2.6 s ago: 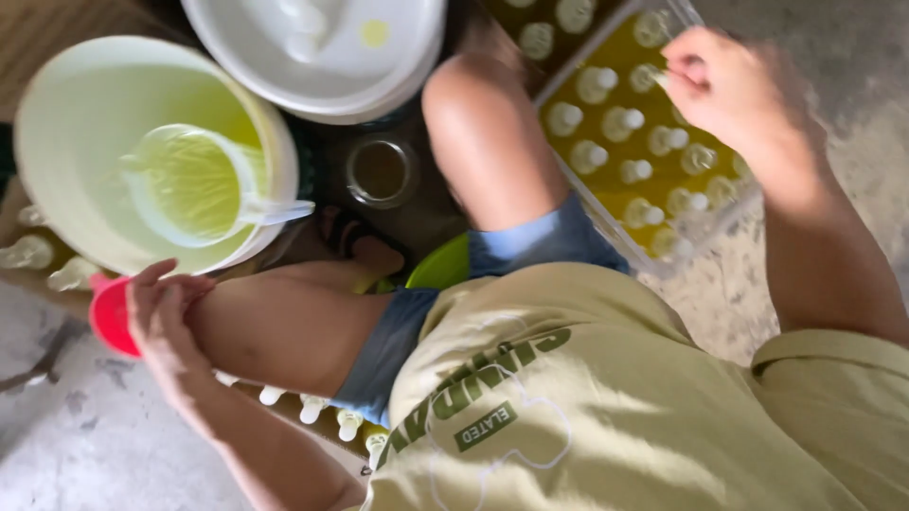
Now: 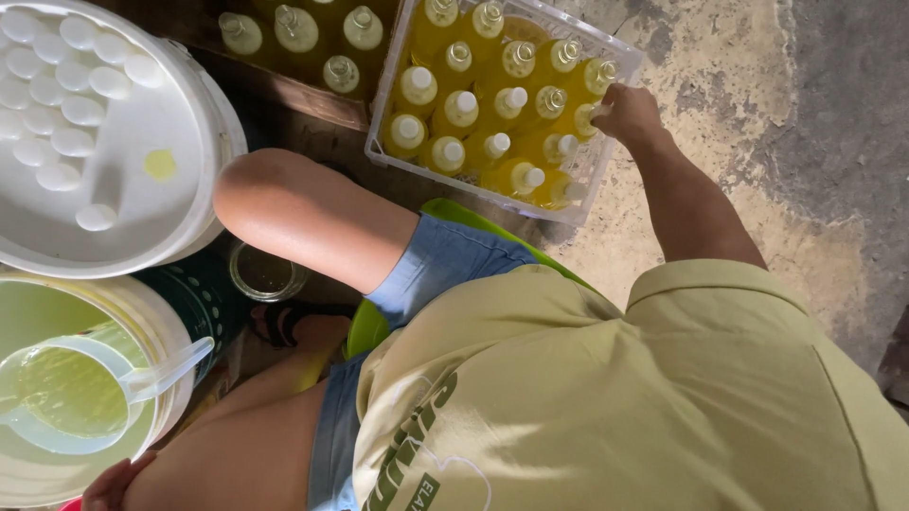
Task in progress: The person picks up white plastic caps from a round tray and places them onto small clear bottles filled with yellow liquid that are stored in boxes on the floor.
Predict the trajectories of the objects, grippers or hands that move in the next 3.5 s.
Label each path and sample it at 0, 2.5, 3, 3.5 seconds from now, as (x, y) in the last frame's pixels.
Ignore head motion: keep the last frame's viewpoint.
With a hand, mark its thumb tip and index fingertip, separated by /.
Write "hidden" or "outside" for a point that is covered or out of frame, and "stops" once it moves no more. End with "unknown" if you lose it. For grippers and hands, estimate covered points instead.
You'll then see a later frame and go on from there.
white plastic cap: hidden (530, 22) (559, 101) (555, 97)
right hand: (594, 118)/(600, 106) (558, 45)/(559, 50) (555, 107)/(560, 94) (547, 103)/(555, 91)

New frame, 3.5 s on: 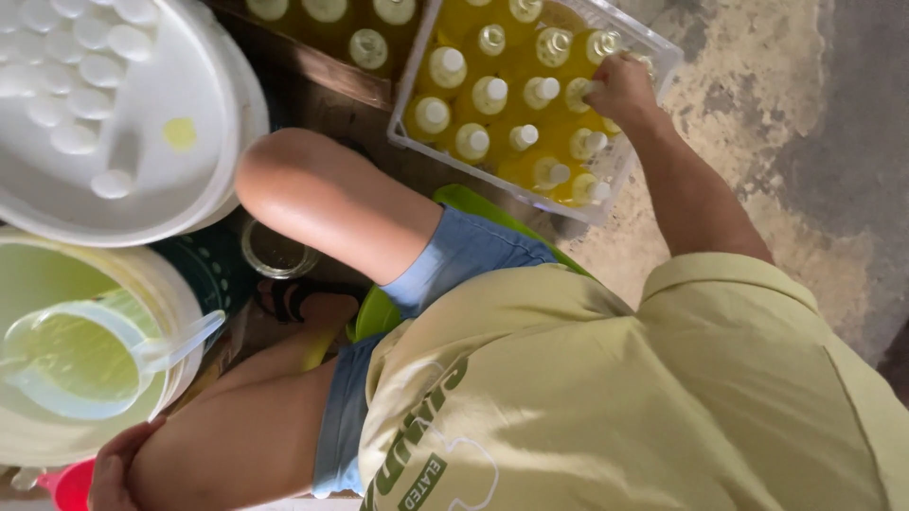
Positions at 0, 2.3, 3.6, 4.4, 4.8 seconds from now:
white plastic cap: hidden hidden (559, 30) (540, 54) (540, 54)
left hand: (113, 458)/(155, 429) (105, 458)/(135, 426) (106, 456)/(129, 425) (100, 470)/(119, 438) (95, 474)/(114, 441)
right hand: (583, 95)/(593, 83) outside (552, 35)/(554, 11) (315, 37)/(282, 2) (182, 158)/(138, 145)

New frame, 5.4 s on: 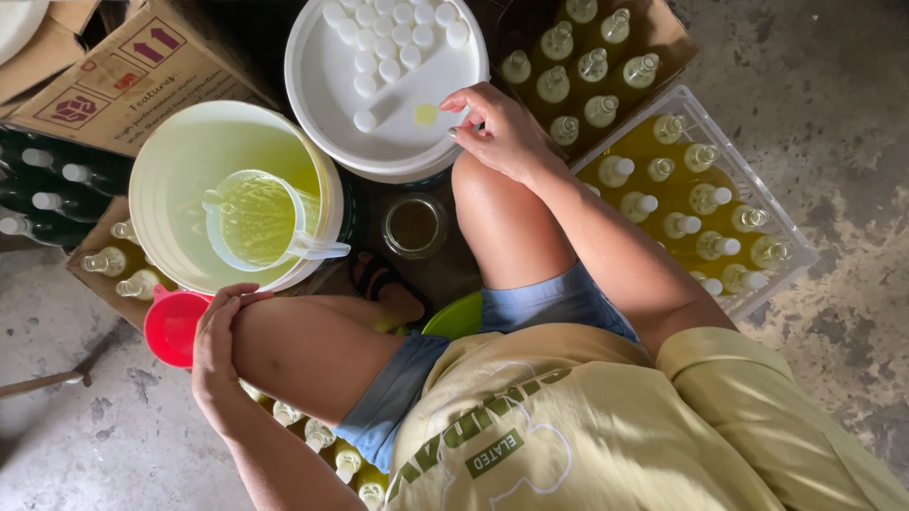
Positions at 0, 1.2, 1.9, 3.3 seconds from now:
white plastic cap: (457, 33) (457, 33) (453, 56) (447, 41)
left hand: (236, 302)/(257, 288) (234, 309)/(247, 292) (233, 312)/(246, 296) (225, 305)/(238, 291)
right hand: (455, 132)/(446, 113) (454, 86)/(451, 35) (459, 105)/(453, 87) (455, 93)/(446, 75)

